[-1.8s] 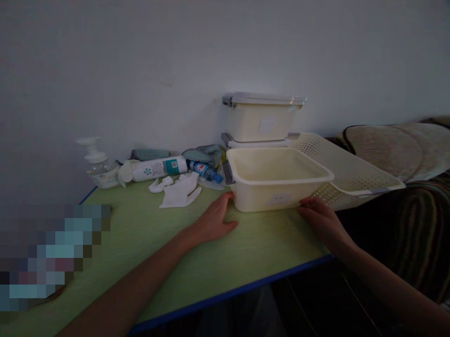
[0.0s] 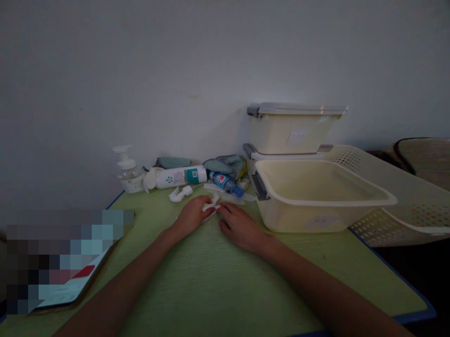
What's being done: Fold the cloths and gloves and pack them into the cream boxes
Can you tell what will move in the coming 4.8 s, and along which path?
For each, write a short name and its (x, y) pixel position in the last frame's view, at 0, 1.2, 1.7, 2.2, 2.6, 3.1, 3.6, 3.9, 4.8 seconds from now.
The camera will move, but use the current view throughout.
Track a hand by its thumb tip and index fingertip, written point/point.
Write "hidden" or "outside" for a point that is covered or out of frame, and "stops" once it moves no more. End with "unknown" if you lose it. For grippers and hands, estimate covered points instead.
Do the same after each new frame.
gray-green textured cloth: (224, 166) (231, 165) (208, 141) (202, 182) (197, 182) stops
yellow and green sponge: (243, 167) (243, 167) (243, 167) (243, 167) (244, 163) (246, 160) (223, 187) (221, 194) (220, 191)
left hand: (214, 207)/(214, 206) (229, 176)/(227, 172) (198, 140)/(192, 138) (185, 180)/(197, 165) (242, 157)/(241, 151) (246, 160)/(244, 154) (223, 196)/(211, 181) (213, 199)/(208, 189) (223, 202)/(222, 201)
right hand: (221, 221)/(214, 212) (221, 223)/(217, 215) (221, 223)/(217, 216) (221, 223)/(217, 217) (221, 224)/(217, 216) (221, 224)/(217, 216) (226, 216)/(223, 202) (227, 215)/(224, 198) (230, 214)/(217, 200)

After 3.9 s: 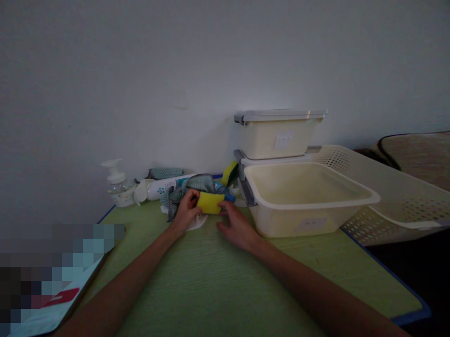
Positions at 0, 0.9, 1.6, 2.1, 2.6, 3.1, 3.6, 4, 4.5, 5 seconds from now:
yellow and green sponge: (210, 202) (208, 199) (212, 193) (215, 196) (194, 169) (209, 171) stops
yellow and green sponge: (230, 173) (230, 173) (230, 173) (230, 173) (230, 173) (230, 173) (234, 168) (232, 167) (224, 189) (198, 201)
left hand: (204, 208)/(199, 197) (213, 210)/(213, 209) (212, 204)/(202, 187) (216, 210)/(205, 185) (198, 182)/(180, 168) (197, 175)/(188, 162) (234, 181)/(232, 178) (224, 173)/(223, 168) (209, 200)/(197, 183) (210, 218)/(191, 201)
right hand: (219, 223)/(215, 206) (220, 222)/(206, 209) (221, 218)/(214, 199) (221, 215)/(216, 197) (220, 218)/(213, 198) (221, 216)/(216, 202) (223, 217)/(218, 209) (222, 217)/(217, 211) (214, 209)/(215, 205) (215, 223)/(219, 205)

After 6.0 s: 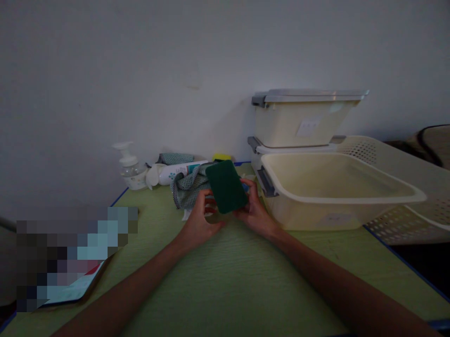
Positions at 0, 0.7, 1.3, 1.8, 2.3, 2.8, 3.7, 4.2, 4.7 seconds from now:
yellow and green sponge: (226, 186) (223, 189) (220, 197) (214, 204) (212, 206) (212, 206) (214, 202) (213, 203) (216, 209)
left hand: (226, 220)/(215, 195) (226, 211)/(217, 195) (215, 201)/(219, 199) (205, 194)/(222, 188) (196, 189)/(219, 190) (192, 184)/(217, 191) (201, 189)/(218, 188) (201, 192)/(216, 189) (207, 193)/(221, 192)
right hand: (232, 211)/(239, 183) (233, 217)/(231, 188) (231, 218)/(211, 197) (228, 222)/(203, 216) (227, 225)/(203, 220) (227, 225)/(204, 220) (227, 220)/(212, 203) (220, 225)/(229, 178) (218, 246)/(230, 177)

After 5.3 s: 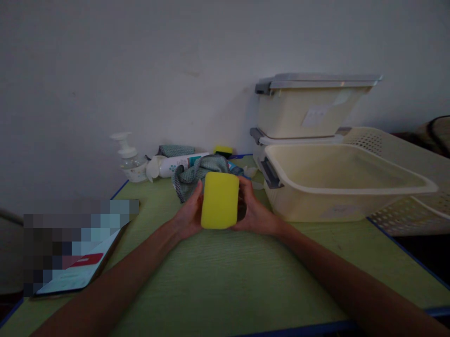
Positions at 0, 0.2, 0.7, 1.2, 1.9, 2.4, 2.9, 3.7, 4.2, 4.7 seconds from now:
open cream plastic box: (338, 183) (338, 183) (338, 183) (338, 183) (338, 183) (361, 230) (363, 224) (365, 214) (369, 211) (358, 187)
yellow and green sponge: (220, 200) (217, 197) (220, 200) (261, 155) (307, 171) (309, 210) (290, 208) (289, 202) (286, 201) (281, 188)
left hand: (205, 182)/(225, 184) (205, 182)/(225, 183) (208, 186)/(223, 185) (209, 185)/(230, 190) (311, 206)/(306, 188) (270, 248)/(276, 267) unknown
right hand: (222, 229)/(231, 178) (220, 225)/(230, 170) (225, 220)/(217, 183) (257, 204)/(260, 133) (319, 189)/(301, 155) (323, 236)/(298, 192) (312, 236)/(288, 195) (312, 200)/(281, 188) (313, 215)/(292, 210) (303, 197)/(291, 198)

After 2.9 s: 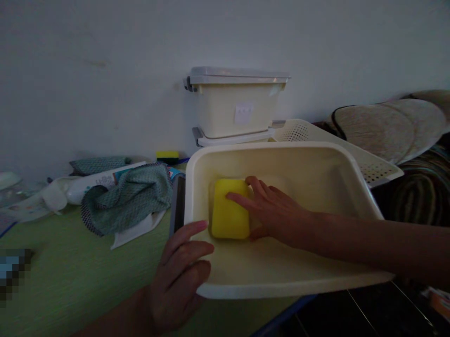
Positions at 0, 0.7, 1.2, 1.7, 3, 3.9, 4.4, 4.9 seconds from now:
open cream plastic box: (275, 219) (272, 211) (273, 208) (262, 187) (252, 189) stops
gray-green textured cloth: (128, 198) (128, 198) (128, 198) (128, 198) (128, 198) (133, 193) (61, 172) (79, 168)
yellow and green sponge: (231, 209) (224, 205) (223, 203) (220, 191) hidden hidden hidden hidden
right hand: (252, 232)/(227, 195) (245, 199)/(215, 192) (246, 214)/(230, 211) (240, 195)/(229, 198) (163, 157)/(151, 156) (155, 232)/(145, 231) stops

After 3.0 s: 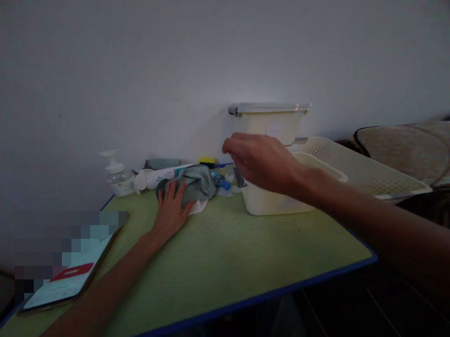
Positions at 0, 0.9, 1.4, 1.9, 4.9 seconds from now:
gray-green textured cloth: (192, 184) (187, 183) (157, 164) (168, 162) (194, 207)
left hand: (192, 198)/(186, 182) (181, 196)/(180, 198) (159, 187)/(152, 187) (167, 189)/(164, 180) unknown
right hand: (237, 156)/(225, 156) (204, 214)/(196, 213) (205, 215)/(196, 211) (204, 216)/(195, 212) (207, 218)/(202, 216)

